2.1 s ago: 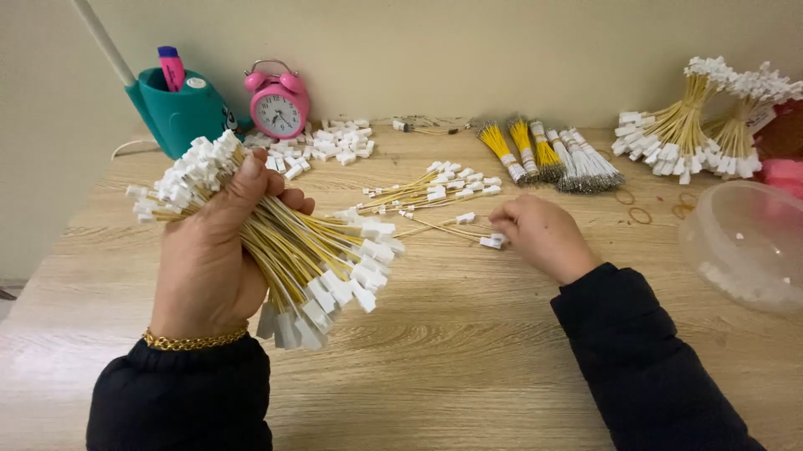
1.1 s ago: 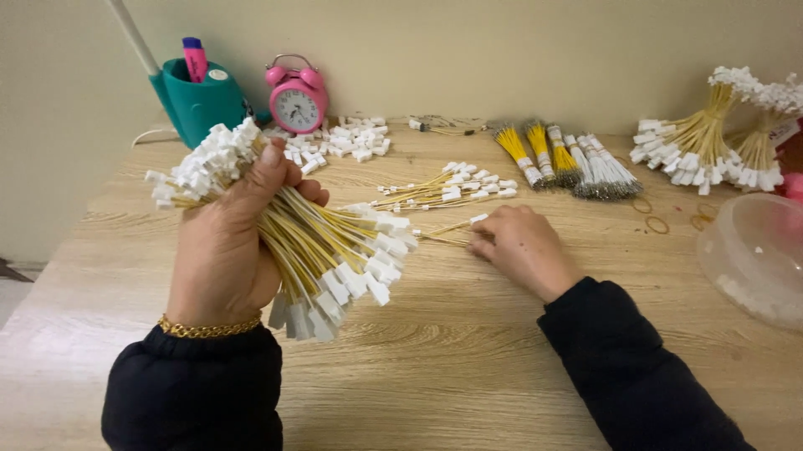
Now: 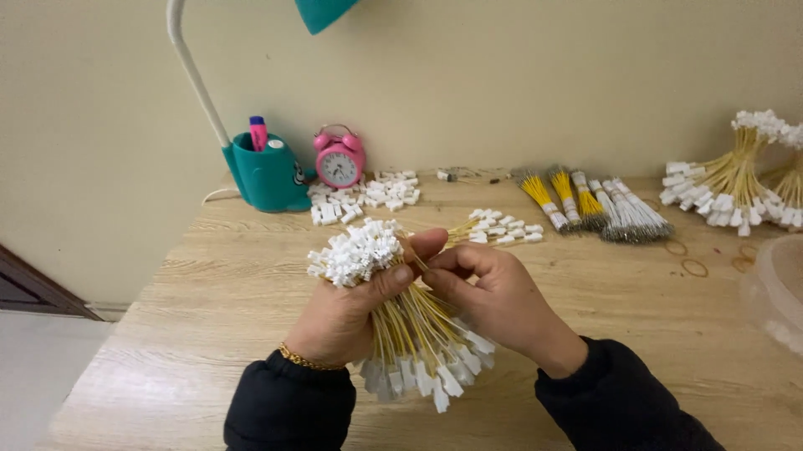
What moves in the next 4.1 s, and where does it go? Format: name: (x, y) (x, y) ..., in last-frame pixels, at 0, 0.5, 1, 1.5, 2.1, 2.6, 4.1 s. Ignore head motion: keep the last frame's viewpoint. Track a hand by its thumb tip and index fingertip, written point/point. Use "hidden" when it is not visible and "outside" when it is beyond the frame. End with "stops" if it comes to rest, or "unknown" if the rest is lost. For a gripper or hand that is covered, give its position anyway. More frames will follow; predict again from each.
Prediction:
large bundle of yellow and white wires with connectors: (395, 307) (343, 295) (339, 292) (318, 281) (341, 294) (388, 313) hidden
yellow wire with white connectors: hidden hidden hidden (485, 249) (494, 261) (459, 269) hidden
yellow wire with white connectors: hidden hidden hidden hidden hidden (257, 332) (296, 329)
left hand: (426, 272)/(428, 255) (357, 248)/(357, 231) (346, 245)/(337, 189) (319, 229)/(331, 201) (362, 261)/(359, 230) (410, 273)/(425, 240) unknown
right hand: (423, 277)/(422, 277) (473, 265)/(473, 266) (513, 255)/(505, 255) (517, 251)/(520, 258) (519, 268)/(527, 283) (473, 286)/(473, 294) (325, 354)/(342, 353)

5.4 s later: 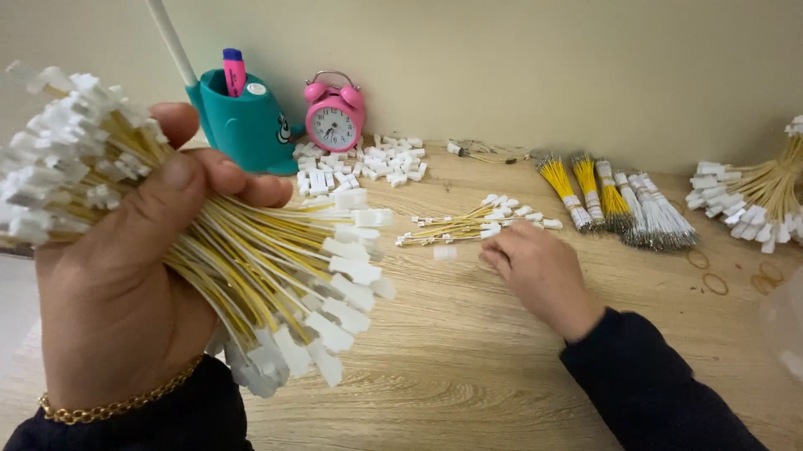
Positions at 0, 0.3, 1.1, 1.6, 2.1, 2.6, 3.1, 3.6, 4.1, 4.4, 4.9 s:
large bundle of yellow and white wires with connectors: (201, 225) (196, 227) (199, 225) (187, 226) (187, 230) (446, 295) (445, 291) (452, 307) (406, 291) (270, 243) (260, 242)
yellow wire with white connectors: (483, 251) (468, 239) hidden hidden hidden hidden hidden hidden hidden hidden hidden
small bunch of yellow wires with connectors: hidden hidden (448, 231) (434, 231) (446, 211) (505, 235) (488, 223) hidden hidden hidden hidden
left hand: (182, 160)/(184, 115) (185, 165)/(178, 123) (180, 161)/(183, 117) (181, 158)/(175, 122) (208, 167)/(208, 133) (487, 262)/(482, 247) (480, 257)/(487, 237) (496, 281)/(502, 277) (451, 261)/(449, 211) (313, 211)/(315, 181) (298, 189)/(292, 161)
right hand: (481, 255)/(485, 256) (477, 242)/(477, 239) (444, 231)/(435, 227) (411, 243)/(418, 227) (432, 208)/(435, 216) (506, 214)/(489, 218) (481, 227)/(445, 199) (536, 250)/(501, 174) (569, 233)/(540, 162) (524, 203)/(511, 193) (492, 200)/(494, 198)

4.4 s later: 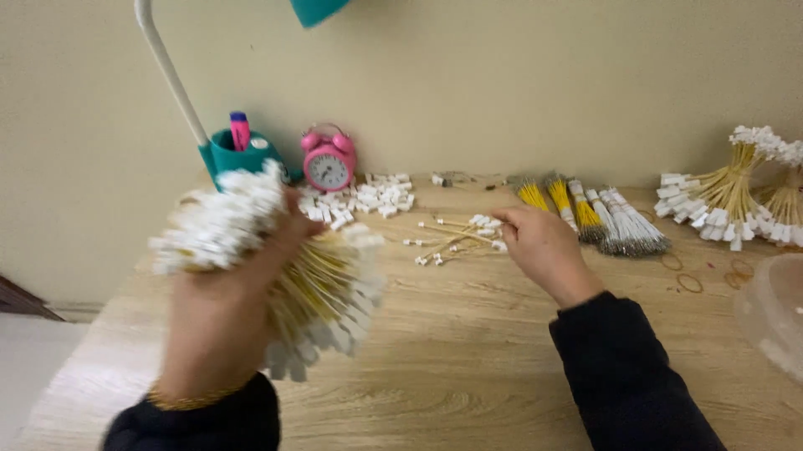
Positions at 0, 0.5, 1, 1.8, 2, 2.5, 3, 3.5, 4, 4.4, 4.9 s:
large bundle of yellow and white wires with connectors: (276, 263) (268, 261) (258, 257) (306, 271) (366, 288) (349, 279) (296, 274) (292, 275) (293, 284) (314, 294) (390, 314)
small bunch of yellow wires with connectors: hidden (469, 230) (466, 221) (444, 197) (418, 217) hidden hidden hidden hidden hidden hidden
yellow wire with white connectors: hidden hidden hidden hidden hidden hidden hidden hidden (488, 274) (483, 268) (458, 248)
left hand: (309, 234)/(310, 212) (297, 216)/(291, 197) (290, 213)/(283, 195) (332, 234)/(329, 224) (394, 258)/(393, 208) (368, 241)/(375, 222) (300, 229)/(305, 200) (301, 234)/(307, 202) (313, 241)/(316, 208) (338, 251)/(324, 243) (413, 290)/(411, 265)
right hand: (499, 222)/(489, 214) (475, 223)/(477, 222) (462, 212)/(469, 221) (441, 202)/(445, 214) (415, 225)/(410, 231) (434, 214)/(417, 216) (505, 246)/(505, 248) (507, 243)/(506, 254) (481, 268)/(497, 262) (484, 270)/(498, 277) (458, 250)/(465, 264)

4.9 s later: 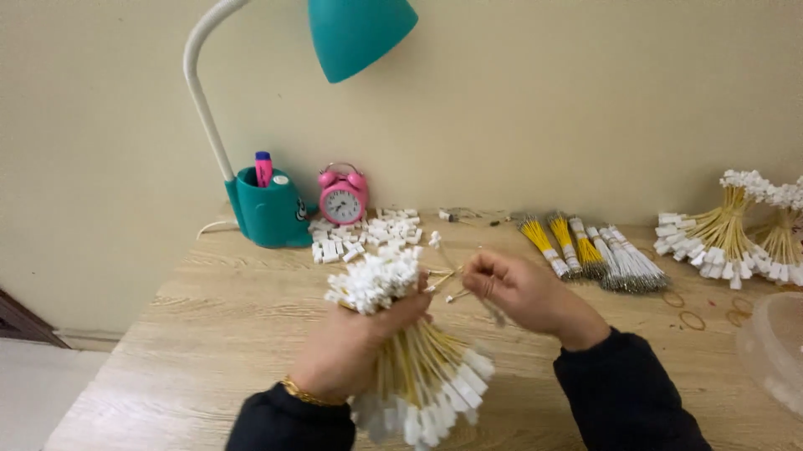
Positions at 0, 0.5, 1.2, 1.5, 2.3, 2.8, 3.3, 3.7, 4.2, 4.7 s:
large bundle of yellow and white wires with connectors: (401, 338) (386, 323) (286, 298) (271, 294) (272, 293) (291, 298) (379, 386) outside (517, 430) (505, 419)
few yellow wires with white connectors: (442, 281) (442, 281) (442, 281) (441, 272) (438, 272) (436, 256) (550, 420) hidden hidden outside
left hand: (423, 317)/(421, 293) (405, 288)/(413, 281) (290, 258)/(295, 265) (274, 251)/(264, 224) (280, 252)/(280, 254) (304, 266)/(303, 226) (416, 358)/(413, 329) (510, 445)/(500, 428) (548, 397)/(544, 340) (507, 366)/(515, 315)
right hand: (464, 280)/(471, 294) (463, 270)/(453, 281) (483, 287)/(492, 298) (471, 266)/(482, 272) (442, 283)/(438, 263) (461, 254)/(461, 273) (488, 328)/(487, 332) (543, 374)/(545, 369) (599, 349)/(559, 366) (558, 336)/(509, 322)

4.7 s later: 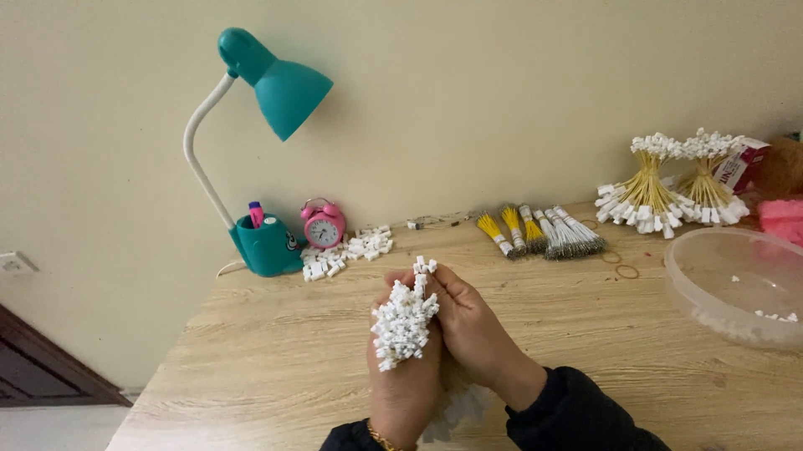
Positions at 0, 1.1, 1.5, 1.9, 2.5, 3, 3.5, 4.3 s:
large bundle of yellow and white wires with connectors: (417, 351) (416, 365) (401, 370) (380, 339) (405, 342) (416, 348) (380, 331) (379, 306)
left hand: (432, 321)/(427, 279) (441, 327)/(429, 312) (439, 321)/(421, 332) (395, 292)/(396, 274) (427, 316)/(428, 290) (430, 328)/(432, 295) (385, 329)/(399, 321) (388, 276)/(395, 290)
right hand: (425, 277)/(400, 276) (417, 310)/(390, 259) (402, 340)/(379, 268) (382, 360)/(396, 276) (401, 354)/(390, 335) (396, 383)/(382, 339) (422, 280)/(442, 218) (624, 251)/(615, 264)

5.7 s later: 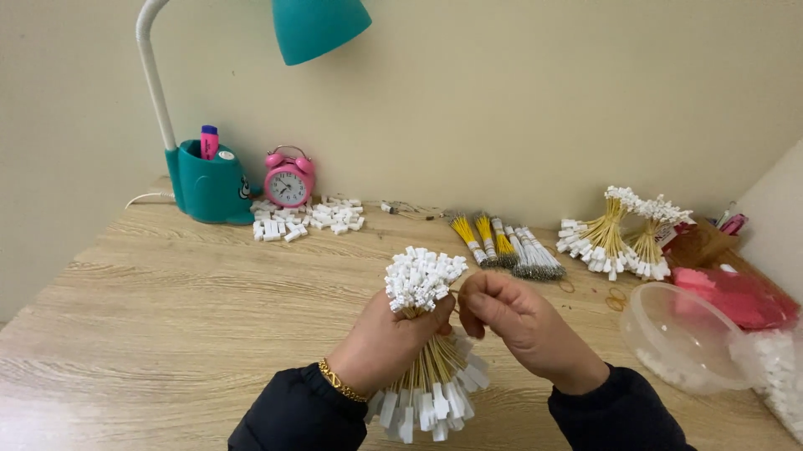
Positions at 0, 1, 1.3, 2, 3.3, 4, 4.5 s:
large bundle of yellow and white wires with connectors: (427, 338) (432, 369) (393, 341) (379, 326) (396, 333) (397, 339) (396, 345)
rubber band: (457, 293) (461, 293) (436, 311) (418, 344) (417, 305) (482, 302) (441, 320)
left hand: (451, 294)/(455, 303) (467, 375)/(483, 356) (423, 333)/(419, 324) (401, 314)/(400, 311) (425, 303)/(416, 294) (430, 346)/(432, 332) (438, 352)/(430, 348)
right hand: (471, 296)/(473, 314) (450, 265)/(455, 275) (441, 299)/(447, 313) (434, 373)/(430, 366) (527, 343)/(461, 322) (485, 328)/(430, 292) (442, 385)/(416, 322)

